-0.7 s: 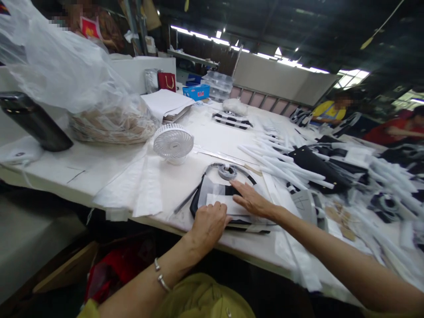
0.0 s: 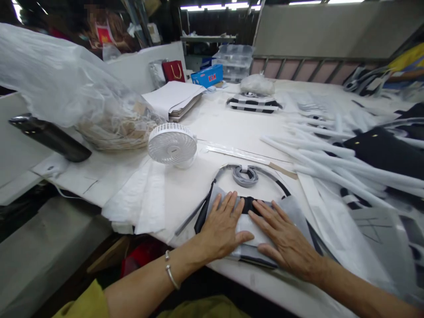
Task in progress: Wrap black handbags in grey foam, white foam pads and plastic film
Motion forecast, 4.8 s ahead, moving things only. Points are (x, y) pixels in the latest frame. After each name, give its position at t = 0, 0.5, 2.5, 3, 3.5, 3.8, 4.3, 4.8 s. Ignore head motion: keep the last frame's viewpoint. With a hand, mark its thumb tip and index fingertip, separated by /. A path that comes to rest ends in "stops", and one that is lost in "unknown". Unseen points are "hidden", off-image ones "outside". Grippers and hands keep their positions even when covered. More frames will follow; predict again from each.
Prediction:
brown hang tag with string: hidden hidden hidden outside outside outside outside (227, 263)
left hand: (251, 237)/(244, 202) (244, 226)/(242, 199) unknown
right hand: (256, 247)/(248, 216) (253, 241)/(244, 211) outside outside outside unknown

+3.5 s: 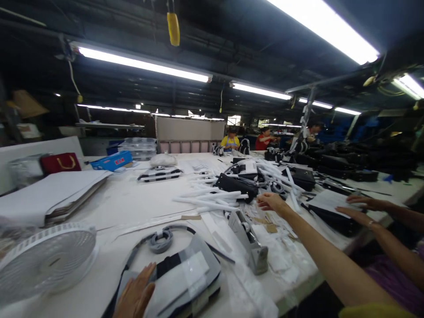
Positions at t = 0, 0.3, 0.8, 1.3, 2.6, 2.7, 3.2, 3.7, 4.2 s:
brown hang tag with string: (271, 228) (220, 253) outside outside hidden hidden hidden (104, 296) hidden
left hand: (146, 282)/(153, 266) (174, 289)/(171, 251) outside (89, 312)/(105, 306) (114, 285)/(115, 288) (112, 283)/(114, 287) (105, 275)/(115, 271) (109, 277)/(117, 273) (114, 278)/(121, 279)
right hand: (256, 197)/(259, 200) (230, 218)/(231, 223) (169, 303)/(174, 309) (114, 290)/(124, 282) (128, 271)/(133, 264) (124, 266)/(129, 260) (116, 267)/(126, 261) (102, 289)/(117, 281) (103, 295)/(113, 288)

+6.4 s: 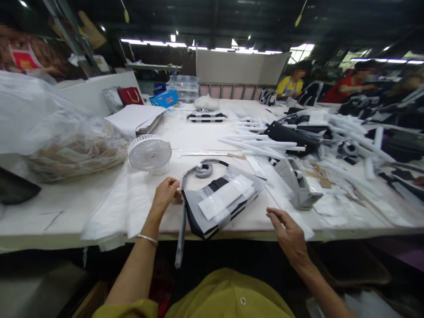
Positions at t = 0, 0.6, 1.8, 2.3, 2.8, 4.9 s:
handbag wrapped in grey foam: (220, 200) (228, 206) (225, 206) (224, 199) (223, 196) (208, 133)
brown hang tag with string: (174, 193) (174, 207) (174, 207) (174, 207) hidden hidden
left hand: (181, 180)/(179, 185) (209, 232)/(225, 215) (202, 253)/(204, 232) (178, 208)/(181, 204) (192, 197)/(188, 180) (199, 134)/(195, 129)
right hand: (270, 215)/(267, 211) (244, 216)/(242, 199) (269, 185)/(265, 181) (231, 171)/(237, 172) (245, 170)/(242, 167) (226, 133)/(227, 136)

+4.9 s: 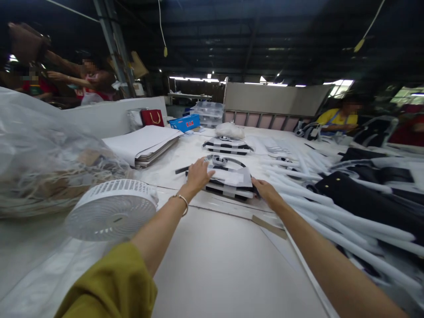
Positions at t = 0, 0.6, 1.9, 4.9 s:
handbag wrapped in grey foam: (227, 178) (222, 171) (216, 162) (216, 162)
left hand: (213, 174)/(209, 166) (225, 181)/(230, 170) (236, 210)/(236, 199) (237, 204)/(238, 200)
right hand: (254, 178)/(254, 182) (244, 232)/(238, 217) (281, 202)/(277, 197) unknown

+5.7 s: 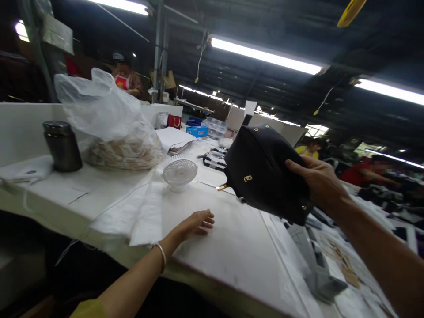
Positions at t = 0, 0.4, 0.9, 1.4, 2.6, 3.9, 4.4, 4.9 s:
black handbag with gold clasp: (266, 172) (240, 224) (229, 240) (233, 227) (233, 238) (235, 240) (235, 242) (232, 240)
left hand: (212, 209)/(214, 217) (204, 201)/(204, 202) (203, 209)/(201, 202) (211, 195)/(214, 188) (228, 221)/(220, 218) (208, 276)/(225, 238) (215, 273)/(226, 246) (214, 257)/(225, 245)
right hand: (284, 162)/(284, 159) (256, 241)/(247, 238) (244, 258)/(239, 237) (230, 256)/(234, 232) (228, 216)/(227, 220) (239, 275)/(233, 240) (239, 281)/(230, 245) (248, 262)/(229, 247)

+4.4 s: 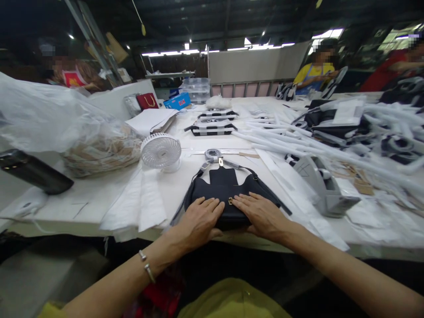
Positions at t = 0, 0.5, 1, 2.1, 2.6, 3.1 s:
black handbag with gold clasp: (230, 202) (228, 201) (228, 200) (229, 192) (238, 199) (225, 201)
left hand: (219, 231)/(226, 206) (217, 218)/(227, 205) (232, 242)/(231, 209) (236, 201)/(234, 202) (233, 200)/(231, 201) (218, 199)/(213, 185)
right hand: (245, 229)/(230, 203) (251, 212)/(230, 206) (226, 202)/(227, 194) unknown

